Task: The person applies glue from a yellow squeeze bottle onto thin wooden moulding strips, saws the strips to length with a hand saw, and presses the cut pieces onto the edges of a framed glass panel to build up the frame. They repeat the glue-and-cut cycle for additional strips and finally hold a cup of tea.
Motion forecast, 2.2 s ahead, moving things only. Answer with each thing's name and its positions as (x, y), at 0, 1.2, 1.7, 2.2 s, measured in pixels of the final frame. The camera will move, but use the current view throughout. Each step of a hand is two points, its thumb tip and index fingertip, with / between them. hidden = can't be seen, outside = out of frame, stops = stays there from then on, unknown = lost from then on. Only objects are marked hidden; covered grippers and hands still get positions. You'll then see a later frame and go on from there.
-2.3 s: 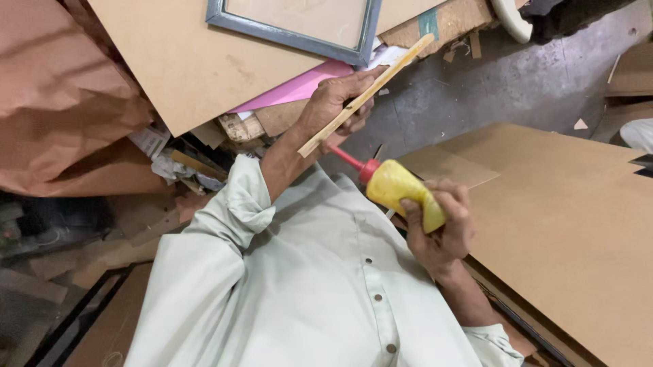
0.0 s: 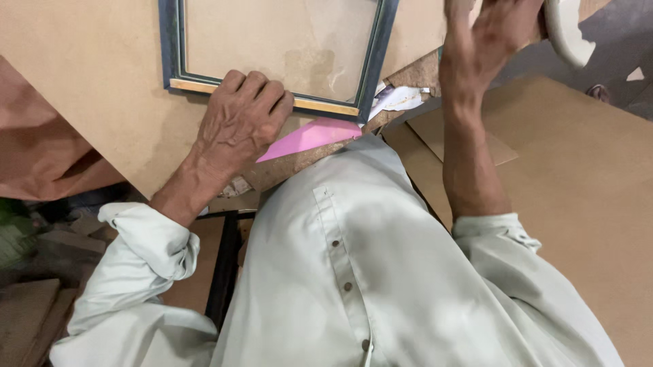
short wooden moulding strip: (264, 98) (274, 103) (275, 94) (275, 87)
blue-grey framed glass panel: (278, 36) (291, 41) (295, 17) (291, 7)
left hand: (274, 108)/(282, 93) (293, 119)/(296, 97) (275, 108)/(276, 91) (278, 101)/(275, 86)

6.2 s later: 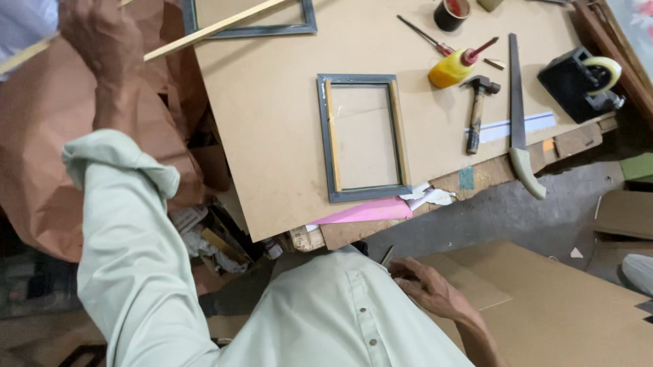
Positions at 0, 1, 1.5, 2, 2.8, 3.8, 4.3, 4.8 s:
blue-grey framed glass panel: (364, 137) (364, 137) (364, 137) (364, 137) (364, 137) (364, 137) (364, 137) (364, 159)
long wooden moulding strip: (250, 13) (250, 13) (236, 13) (226, 13) (208, 126) (231, 182) hidden hidden
right hand: (398, 281)/(391, 266) (412, 286)/(410, 272) (414, 274)/(410, 260) (395, 271)/(392, 251) (379, 243)/(373, 221) (329, 122)/(342, 93) unknown

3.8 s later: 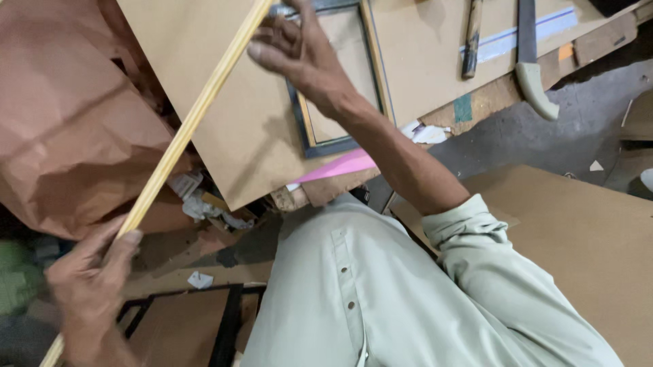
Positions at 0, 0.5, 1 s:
blue-grey framed glass panel: (342, 71) (342, 71) (338, 96)
left hand: (133, 229)/(124, 215) (309, 177)/(298, 144) (331, 163)/(295, 124)

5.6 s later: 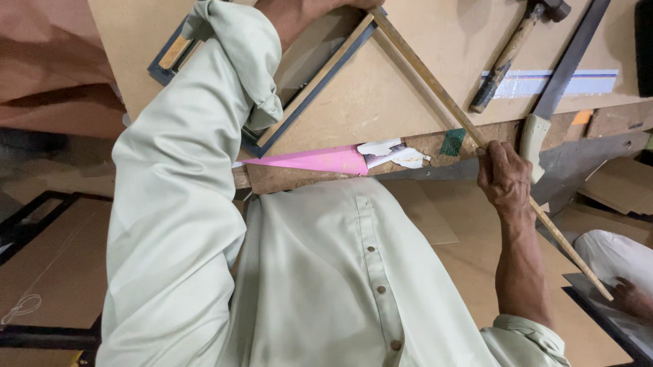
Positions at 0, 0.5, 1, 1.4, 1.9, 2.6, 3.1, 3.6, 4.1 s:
blue-grey framed glass panel: hidden (284, 64) (277, 50) stops
long wooden moulding strip: (454, 110) (455, 109) (507, 119) (482, 147) (509, 191) (399, 111) (418, 122) (402, 110) (493, 176)
hand saw with pale handle: (556, 87) (556, 87) (556, 87) (557, 96) (590, 136) (378, 179) (370, 187) (390, 159) (370, 179)
right hand: (483, 150)/(488, 152) (484, 149)/(489, 153) (520, 149)/(529, 149) (532, 183)/(530, 169) (574, 142)/(590, 135) (344, 212)/(361, 216) (339, 221)/(356, 222) (349, 201)/(359, 205) (329, 233)/(343, 231)

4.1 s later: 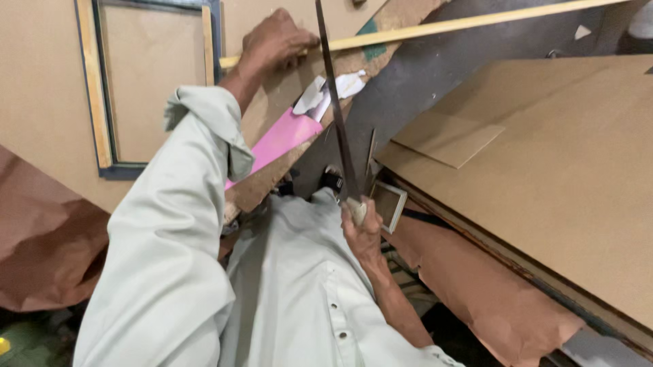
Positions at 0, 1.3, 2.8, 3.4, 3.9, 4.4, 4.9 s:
long wooden moulding strip: (439, 28) hidden (433, 6) outside outside outside outside
hand saw with pale handle: (338, 122) (432, 68) (379, 70) (380, 83) (378, 14) (384, 95) (381, 37)
right hand: (343, 193)/(355, 184) (421, 140)/(433, 133) (373, 126)/(386, 115) (373, 131)/(385, 120) (373, 94)/(386, 93) (380, 151)/(390, 141) (378, 112)/(389, 115)

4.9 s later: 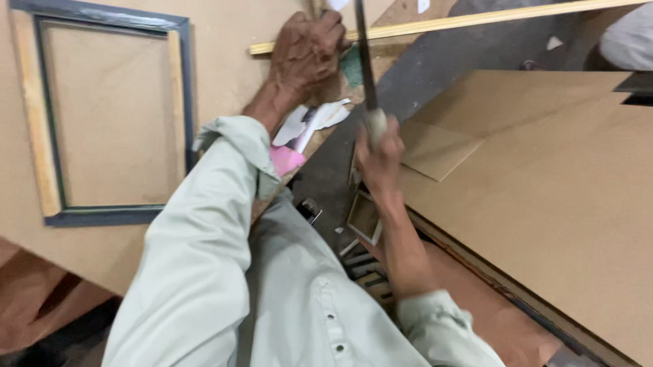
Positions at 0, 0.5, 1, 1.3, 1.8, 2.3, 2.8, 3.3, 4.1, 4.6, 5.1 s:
long wooden moulding strip: (469, 20) (471, 25) (460, 18) (457, 23) (464, 7) (438, 20) (506, 93) (506, 93) (506, 93) (360, 131) (356, 124)
hand saw with pale handle: (365, 59) (368, 99) (370, 106) (380, 135) (357, 34) (372, 127) (368, 101) hidden hidden hidden hidden
small wooden moulding piece: hidden hidden hidden hidden hidden hidden (299, 37) (283, 147) (269, 246) (285, 193) (296, 155)
wooden strip with angled tip: (352, 163) (352, 163) (352, 163) (352, 163) (352, 163) (352, 163) (352, 163) (352, 163) (352, 163) (352, 163) (359, 149)
left hand: (343, 38)/(338, 39) (345, 44)/(334, 44) (346, 42)/(334, 42) (339, 36)/(331, 37) (341, 36)/(330, 38) (343, 38)/(335, 40) (341, 31)/(329, 30) (338, 134)/(335, 136) (294, 220)/(285, 224) (313, 162)/(311, 151) (312, 153)/(311, 147)
right hand: (363, 136)/(374, 139) (363, 157)/(372, 152) (354, 151)/(364, 145) (362, 156)/(370, 149) (356, 128)/(368, 127) (367, 177)/(378, 168) (361, 172)/(369, 168) unknown

